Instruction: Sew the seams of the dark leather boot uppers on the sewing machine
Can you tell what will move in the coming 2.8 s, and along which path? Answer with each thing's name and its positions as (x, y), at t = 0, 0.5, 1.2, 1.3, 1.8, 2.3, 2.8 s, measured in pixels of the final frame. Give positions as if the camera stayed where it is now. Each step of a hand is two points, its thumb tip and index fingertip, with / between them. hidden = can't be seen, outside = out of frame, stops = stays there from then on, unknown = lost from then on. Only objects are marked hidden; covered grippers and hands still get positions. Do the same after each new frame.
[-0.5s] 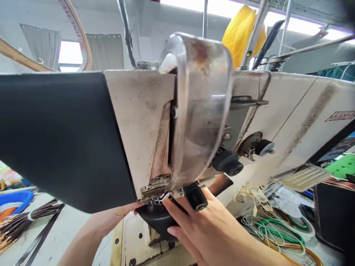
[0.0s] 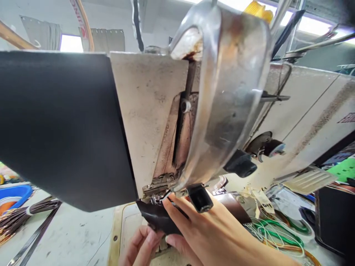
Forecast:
dark leather boot upper: (166, 219) (166, 238) (171, 235) (172, 234) (172, 232) (171, 233) (159, 236)
right hand: (170, 230)/(165, 204) outside/(167, 220) (194, 252)/(162, 205) (193, 249)/(163, 207) (191, 247)/(168, 216) (183, 243)/(166, 207) (206, 245)/(177, 219)

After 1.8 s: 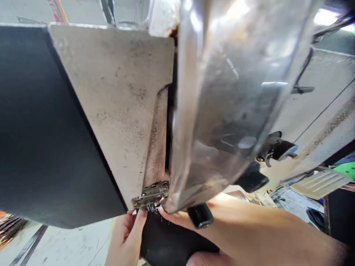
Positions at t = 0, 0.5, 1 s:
dark leather boot upper: (169, 242) (168, 242) (156, 246)
left hand: (151, 205)/(150, 218) (150, 205)/(144, 223) (151, 216)/(151, 224)
right hand: (190, 260)/(165, 224) (181, 255)/(163, 214) (206, 259)/(174, 229)

